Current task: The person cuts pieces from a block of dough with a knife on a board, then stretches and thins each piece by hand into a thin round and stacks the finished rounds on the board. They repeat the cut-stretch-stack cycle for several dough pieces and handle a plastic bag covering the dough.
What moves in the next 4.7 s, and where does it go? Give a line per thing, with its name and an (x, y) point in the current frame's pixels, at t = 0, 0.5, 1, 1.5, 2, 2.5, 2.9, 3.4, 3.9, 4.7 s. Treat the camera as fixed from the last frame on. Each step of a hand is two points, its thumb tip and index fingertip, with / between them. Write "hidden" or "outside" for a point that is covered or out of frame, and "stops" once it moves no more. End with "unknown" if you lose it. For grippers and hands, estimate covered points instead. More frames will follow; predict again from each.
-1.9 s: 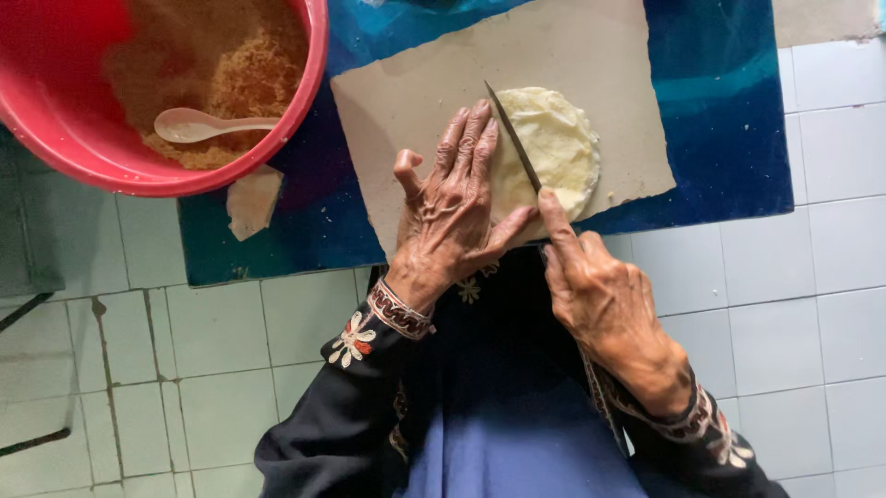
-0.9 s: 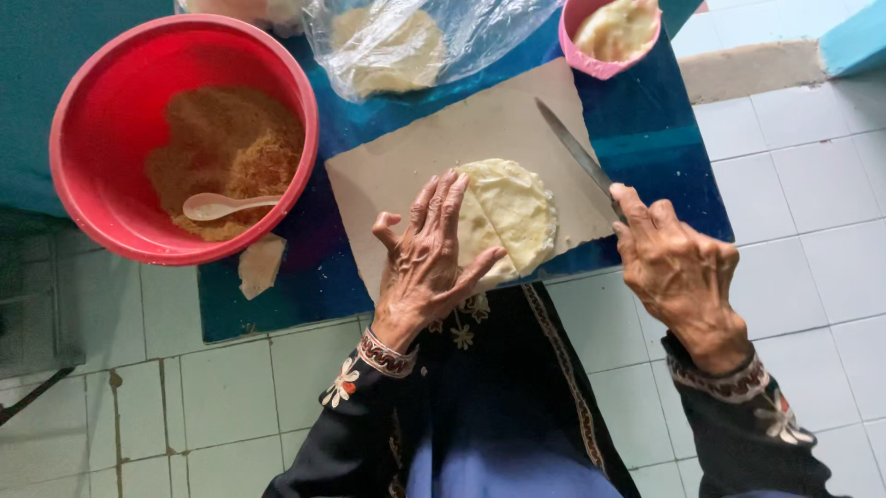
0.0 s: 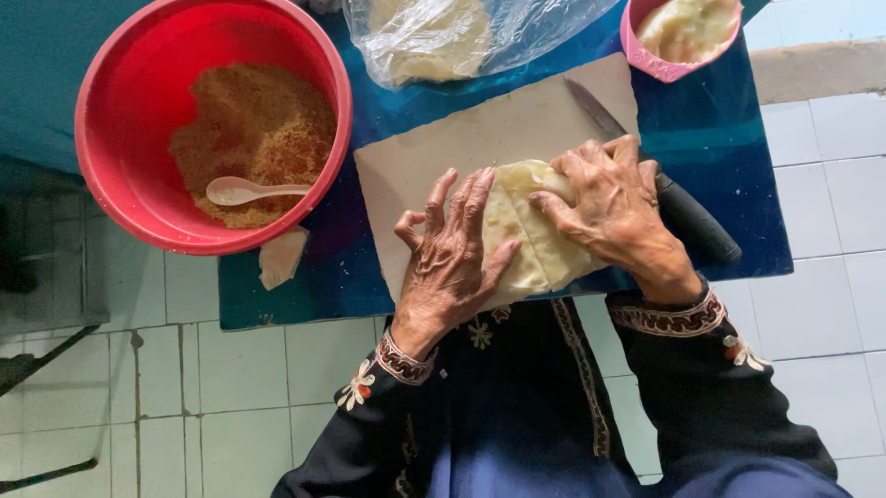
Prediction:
stack of thin dough sheets: (547, 225) (551, 233) (563, 221) (567, 208) (644, 174) (572, 201) (521, 248) (470, 301) (464, 223) (463, 226)
left hand: (513, 249)/(486, 174) (514, 248)/(500, 182) (517, 249)/(499, 199) (511, 243)/(495, 195) (508, 226)/(493, 182) (557, 277)/(535, 197) (492, 261)/(490, 226) (450, 295)/(460, 254) (455, 201)/(460, 154) (458, 203)/(472, 164)
right hand: (535, 204)/(556, 175) (543, 202)/(550, 181) (559, 189)/(569, 185) (572, 200)/(576, 182) (661, 186)/(667, 161) (594, 199)/(589, 169) (560, 257)/(568, 188) (487, 323)/(493, 302) (481, 263)/(501, 246) (486, 260)/(505, 242)

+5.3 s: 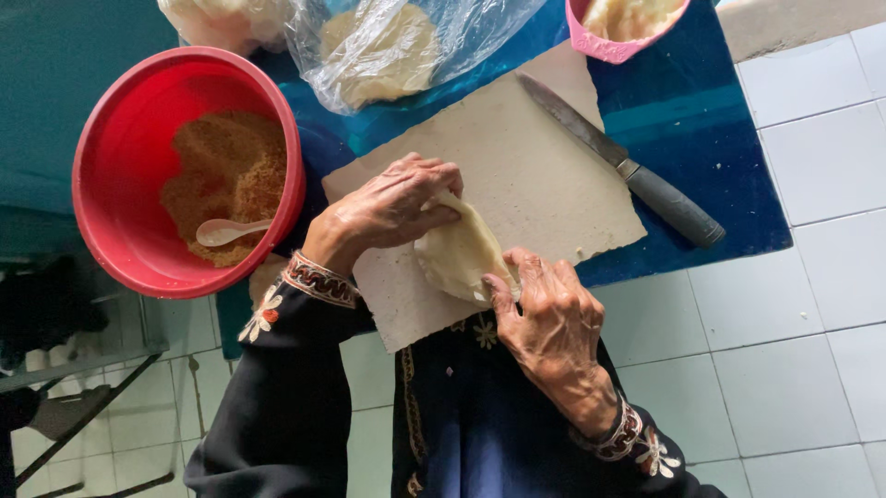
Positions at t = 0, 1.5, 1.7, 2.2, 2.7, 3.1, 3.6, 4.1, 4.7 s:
stack of thin dough sheets: (464, 252) (478, 279) (484, 259) (475, 247) (468, 248) (462, 248) (462, 247) (461, 266) (472, 325)
left hand: (452, 221)/(449, 197) (444, 255)/(444, 233) (467, 220)/(466, 199) (464, 215)/(469, 177) (462, 219)/(457, 177) (457, 217)/(454, 180) (455, 218)/(451, 182) (436, 238)/(449, 202) (428, 349)/(474, 325)
right hand: (489, 279)/(510, 256) (524, 296)/(534, 264) (517, 289)/(534, 265) (496, 279)/(516, 256) (488, 283)/(508, 260) (482, 284)/(502, 260) (480, 285)/(500, 263) (478, 290)/(498, 257) (491, 324)/(520, 281)

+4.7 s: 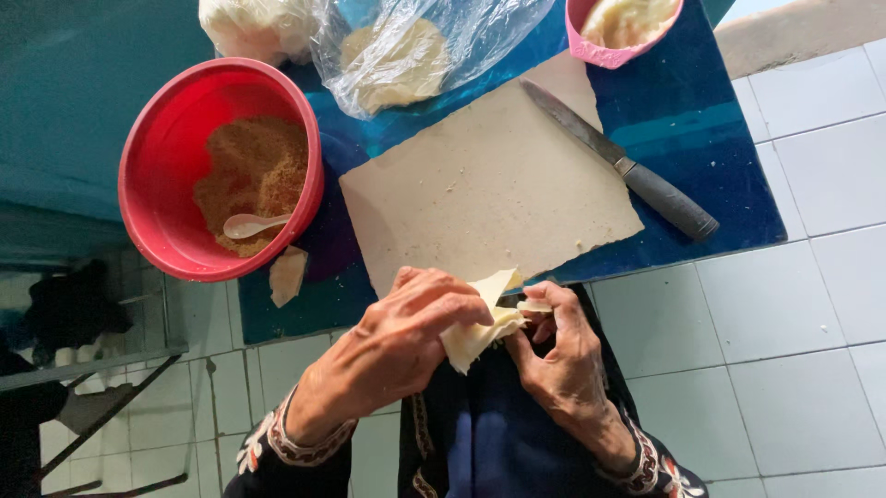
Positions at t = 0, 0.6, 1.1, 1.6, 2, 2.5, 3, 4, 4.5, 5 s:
knife with dark handle: (620, 162) (620, 162) (620, 162) (620, 162) (620, 162) (617, 233) (539, 281) (554, 288) (542, 290) (532, 290)
stack of thin dough sheets: (482, 321) (465, 345) (462, 303) (487, 234) stops
left hand: (439, 343)/(483, 317) (440, 352)/(467, 322) (445, 290)/(437, 245) (474, 251)/(463, 204) (480, 242)/(463, 207) (511, 255)/(482, 209) (518, 266)/(482, 202) (505, 284)/(490, 215) (512, 278)/(501, 232) (508, 286)/(492, 224)
right hand: (502, 326)/(531, 284) (474, 367)/(484, 301) (507, 302)/(502, 274) (522, 200)/(520, 167) (588, 186)/(586, 142) (651, 256)/(658, 203) (589, 312)/(579, 258) (599, 312)/(591, 262) (590, 325)/(580, 272) (577, 337)/(564, 282)

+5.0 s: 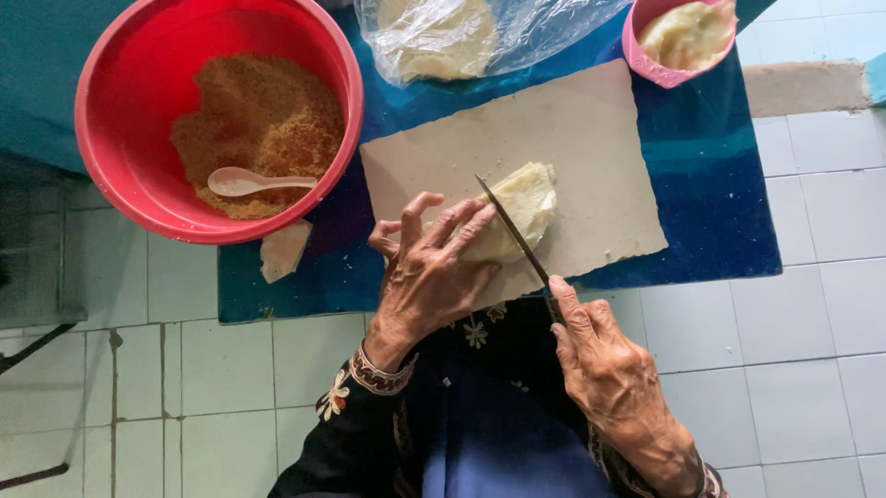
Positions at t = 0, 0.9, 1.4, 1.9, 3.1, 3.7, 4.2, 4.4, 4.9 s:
knife with dark handle: (545, 281) (540, 281) (537, 278) (535, 277) (533, 290) (532, 287) (528, 269) (543, 287) (535, 270)
left hand: (494, 274)/(491, 209) (502, 259)/(490, 212) (495, 241)/(491, 212) (500, 244)/(492, 215) (491, 254)/(480, 220) (491, 251)/(482, 216) (498, 245)/(487, 214) (501, 244)/(486, 211) (503, 239)/(490, 209)
right hand: (556, 331)/(556, 276) (554, 333)/(554, 275) (551, 334)/(550, 276) (549, 333)/(546, 278) (546, 342)/(542, 288) (544, 335)/(539, 280) (545, 329)/(539, 278) (561, 343)/(557, 290) (552, 324)/(546, 273)

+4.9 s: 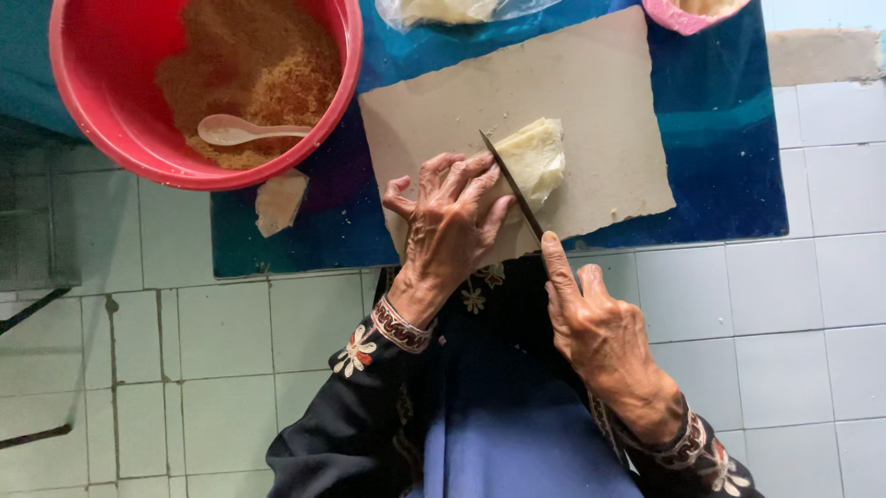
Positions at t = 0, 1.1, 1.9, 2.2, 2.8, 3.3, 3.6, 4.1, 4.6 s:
knife with dark handle: (540, 235) (628, 148) (621, 129) stops
stack of thin dough sheets: (523, 166) (523, 166) (500, 182) (502, 183) (504, 185) (505, 190) (507, 197) (482, 201) (468, 201)
left hand: (507, 204)/(495, 171) (463, 185)/(438, 160) (470, 202)/(450, 173) (473, 200)/(459, 170) (473, 203)/(463, 174) (476, 207)/(472, 179) (477, 207)/(470, 170) (483, 202)/(470, 165) (469, 183)/(458, 144)
right hand: (554, 291)/(551, 239) (631, 196)/(626, 151) (509, 172)/(514, 143) (510, 176)/(507, 147) (518, 180)/(513, 161) (521, 188)/(513, 170) (534, 195)/(525, 170) (582, 203)/(580, 158) (472, 196)/(492, 169)

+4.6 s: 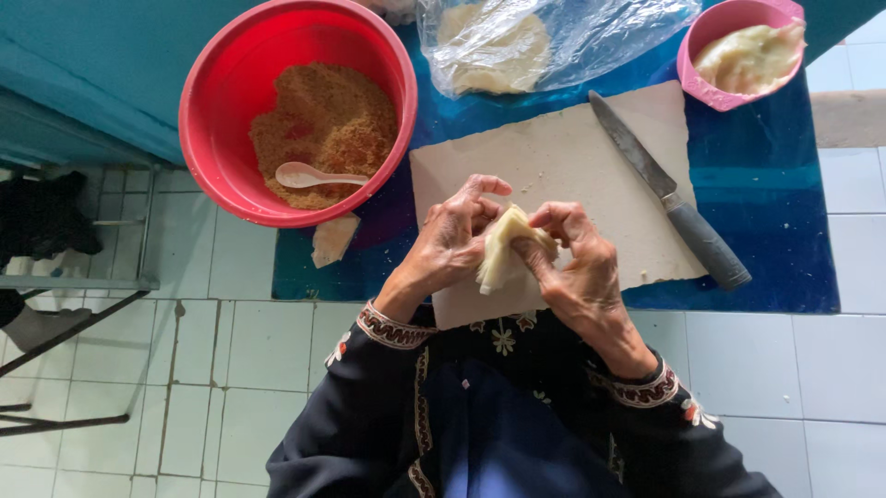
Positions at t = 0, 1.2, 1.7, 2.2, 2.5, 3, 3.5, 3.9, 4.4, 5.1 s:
stack of thin dough sheets: (509, 249) (392, 247) (373, 239) stops
clear plastic bag: (543, 41) outside outside (606, 221) (593, 251) (586, 252) (621, 307) (603, 323) (604, 335) (607, 374)
round stack of dough sheets: (493, 48) (493, 48) outside (540, 223) (512, 248) (499, 241) (539, 290) (525, 313) (533, 309) (535, 341)
left hand: (513, 230)/(506, 193) (385, 252)/(358, 223) (482, 204)/(492, 162) (491, 233)/(540, 204) (433, 247)/(498, 214) (426, 248)/(484, 215) (466, 269)/(536, 262) (462, 269)/(544, 268) (467, 273)/(529, 255) (478, 289)/(527, 261)
right hand: (515, 242)/(536, 218) (528, 92)/(524, 44) outside (641, 322)/(639, 302) (721, 308)/(717, 285) (748, 354)/(759, 322) (607, 302)/(632, 255) (582, 313)/(582, 266) (576, 317)/(584, 293) (553, 343)/(576, 295)

